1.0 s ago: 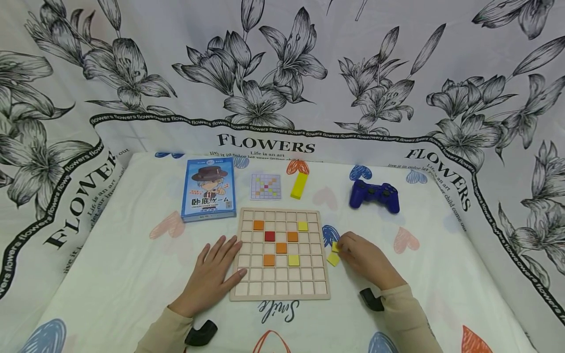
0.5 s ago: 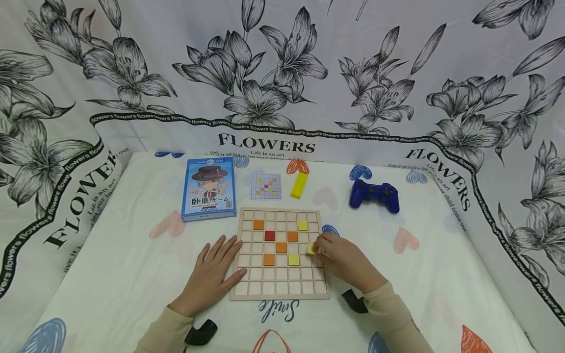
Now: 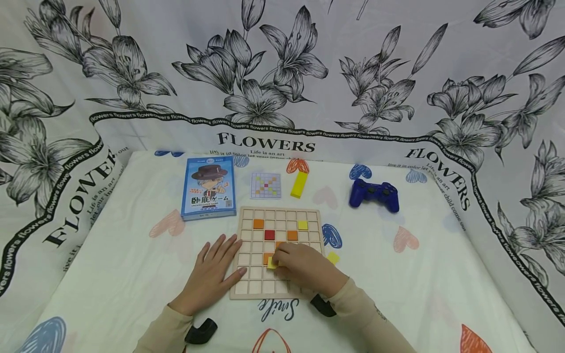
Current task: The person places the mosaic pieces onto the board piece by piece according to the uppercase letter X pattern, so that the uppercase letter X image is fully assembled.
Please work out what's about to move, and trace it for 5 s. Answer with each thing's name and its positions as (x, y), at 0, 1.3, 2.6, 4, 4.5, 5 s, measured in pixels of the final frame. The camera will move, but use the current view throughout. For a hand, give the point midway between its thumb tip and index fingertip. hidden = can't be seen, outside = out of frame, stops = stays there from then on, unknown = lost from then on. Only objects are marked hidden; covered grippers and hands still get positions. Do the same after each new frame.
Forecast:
yellow square mosaic tile: (272, 263) (254, 271) stops
yellow square mosaic tile: (333, 258) (333, 258) hidden (318, 262) (308, 272) (306, 272)
right hand: (268, 270) (249, 277) (306, 261) (314, 266) (303, 276) (300, 277)

